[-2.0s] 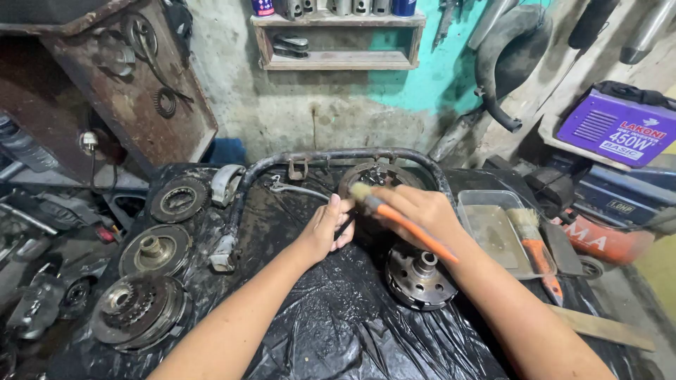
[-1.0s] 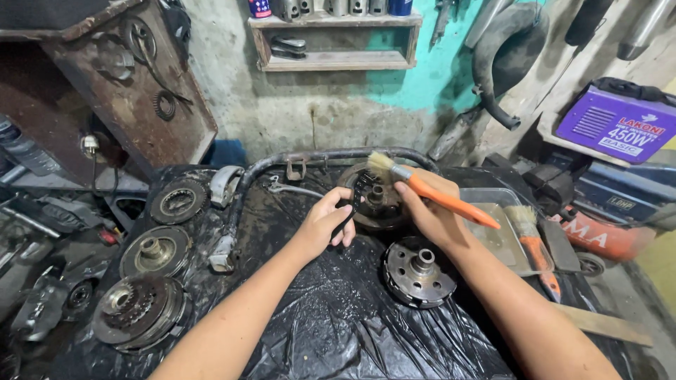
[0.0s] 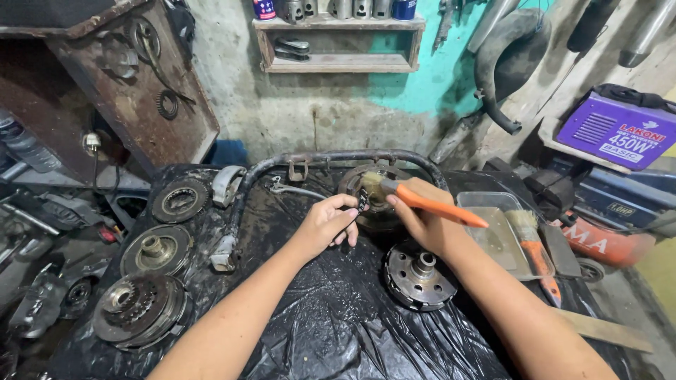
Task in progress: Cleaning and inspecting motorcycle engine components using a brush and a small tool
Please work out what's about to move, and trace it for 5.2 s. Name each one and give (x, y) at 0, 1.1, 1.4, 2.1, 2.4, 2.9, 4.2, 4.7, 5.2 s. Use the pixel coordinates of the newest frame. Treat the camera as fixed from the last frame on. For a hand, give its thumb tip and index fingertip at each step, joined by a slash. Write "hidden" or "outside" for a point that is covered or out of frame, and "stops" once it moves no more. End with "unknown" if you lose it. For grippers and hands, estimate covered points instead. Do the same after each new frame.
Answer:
orange-handled paintbrush: (423, 203) (418, 200) (431, 190) (413, 198) (416, 199) (412, 202) stops
dark metal shaft with spring: (357, 208) (354, 210) (360, 201) (354, 212) (353, 208) (352, 211) (349, 212) (349, 208) (346, 196)
left hand: (355, 211)/(363, 207) (358, 216)/(361, 194) (357, 217)/(362, 195) (360, 216)/(364, 197) (360, 216)/(365, 197) (359, 213)/(366, 194) (362, 217)/(366, 197) (357, 212)/(363, 195) (340, 197)/(357, 194)
right hand: (387, 195)/(398, 207) (391, 205)/(389, 208) (395, 189)/(402, 198) (387, 210)/(388, 220) (382, 207)/(385, 212) (382, 212)/(385, 218) (379, 213)/(379, 221) (379, 210)/(377, 209) (380, 203)/(376, 194)

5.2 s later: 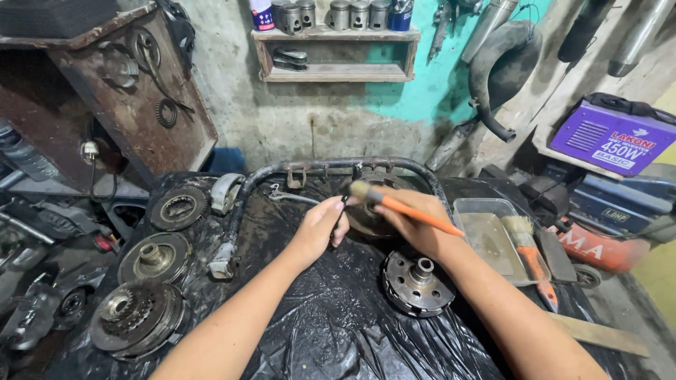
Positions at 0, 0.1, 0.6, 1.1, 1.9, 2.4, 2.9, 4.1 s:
orange-handled paintbrush: (406, 210) (413, 203) (416, 199) (419, 201) (409, 204) (407, 204) (409, 203) (395, 221)
left hand: (338, 204)/(356, 200) (337, 203)/(357, 201) (336, 201)/(341, 216) (334, 196)/(325, 223) (339, 197)/(334, 225) (340, 201)/(331, 230) (345, 207)/(341, 236) (339, 203)/(357, 205)
right hand: (378, 208)/(374, 199) (384, 197)/(380, 178) (385, 193)/(380, 188) (386, 193)/(382, 193) (376, 209)/(377, 203) (374, 207)/(375, 204) (383, 207)/(381, 208) (371, 234)/(372, 236)

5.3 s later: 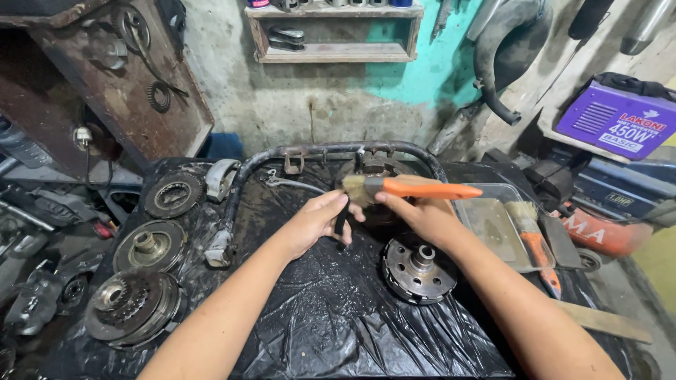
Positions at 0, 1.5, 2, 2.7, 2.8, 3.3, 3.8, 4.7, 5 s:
orange-handled paintbrush: (412, 189) (410, 202) (414, 200) (416, 195) (410, 202) (419, 191) (416, 195) (415, 194) (403, 207)
dark metal shaft with spring: (343, 213) (347, 197) (349, 198) (349, 194) (349, 197) (353, 191) (349, 200) (352, 192) (346, 204)
left hand: (346, 198)/(362, 198) (342, 198)/(340, 215) stops
right hand: (378, 196)/(381, 198) (380, 196)/(384, 197) (385, 192)/(384, 190) (382, 186)/(384, 177) (378, 194)/(379, 179) (389, 182)/(389, 177) (384, 188)/(387, 186) (384, 184)/(386, 174) (371, 206)/(368, 197)

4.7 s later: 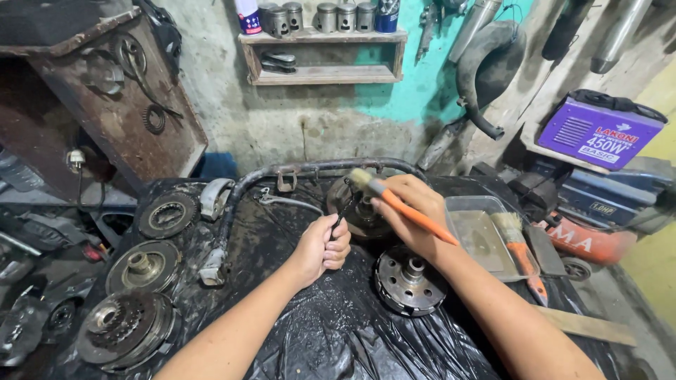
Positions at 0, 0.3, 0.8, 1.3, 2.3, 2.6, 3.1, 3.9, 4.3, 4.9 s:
orange-handled paintbrush: (404, 209) (392, 222) (394, 223) (396, 218) (391, 221) (401, 208) (403, 209) (401, 215) (394, 223) (400, 215)
dark metal shaft with spring: (344, 208) (339, 220) (336, 221) (338, 216) (336, 221) (343, 209) (343, 209) (336, 216) (336, 223) (340, 213)
right hand: (374, 200)/(376, 190) (362, 221)/(359, 213) (361, 225)/(360, 219) (367, 214)/(366, 209) (359, 222)/(356, 219) (373, 201)/(372, 199) (375, 202)/(374, 198) (369, 212)/(367, 211) (363, 227)/(359, 225) (368, 211)/(366, 208)

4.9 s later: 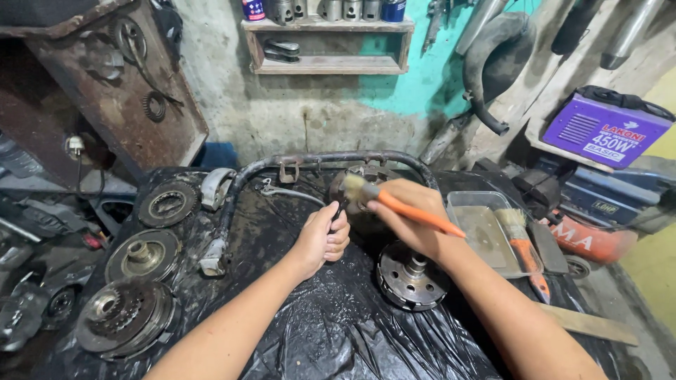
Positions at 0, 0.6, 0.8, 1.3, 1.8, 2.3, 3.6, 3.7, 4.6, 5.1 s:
right hand: (372, 204)/(369, 201) (382, 193)/(381, 187) (366, 212)/(366, 214) (367, 214)/(368, 213) (370, 209)/(369, 204) (373, 204)/(369, 197) (376, 198)/(374, 191) (373, 204)/(371, 200) (381, 196)/(381, 197) (377, 200)/(379, 202)

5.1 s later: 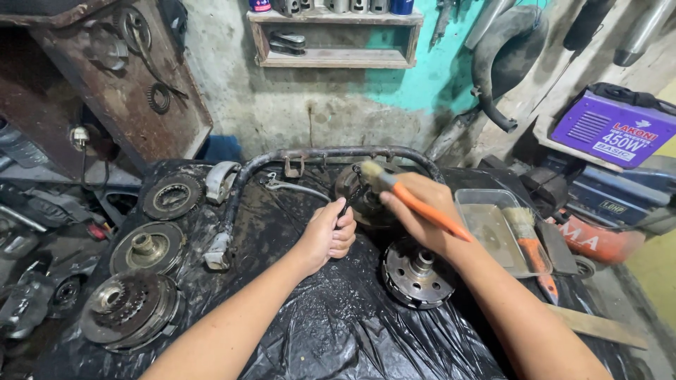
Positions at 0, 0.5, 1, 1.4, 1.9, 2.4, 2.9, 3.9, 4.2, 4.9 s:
orange-handled paintbrush: (414, 202) (407, 213) (408, 211) (408, 214) (410, 208) (407, 208) (416, 203) (426, 200) (414, 214) (425, 200)
dark metal shaft with spring: (350, 198) (343, 206) (344, 207) (343, 206) (344, 205) (343, 204) (357, 191) (354, 182) (345, 191) (359, 187)
left hand: (346, 197)/(340, 223) (344, 197)/(339, 222) (345, 197)/(339, 222) (345, 196)/(338, 222) (345, 196)/(338, 222) (345, 197)/(337, 222) (350, 202)/(359, 223) (346, 203)/(353, 220) (340, 200)/(332, 225) (350, 198)/(347, 208)
right hand: (384, 196)/(386, 198) (376, 210)/(381, 216) (375, 209)/(380, 215) (377, 209)/(379, 214) (377, 202)/(380, 207) (376, 206)/(379, 209) (385, 196)/(384, 191) (394, 186)/(395, 178) (380, 201)/(378, 194) (393, 187)/(394, 179)

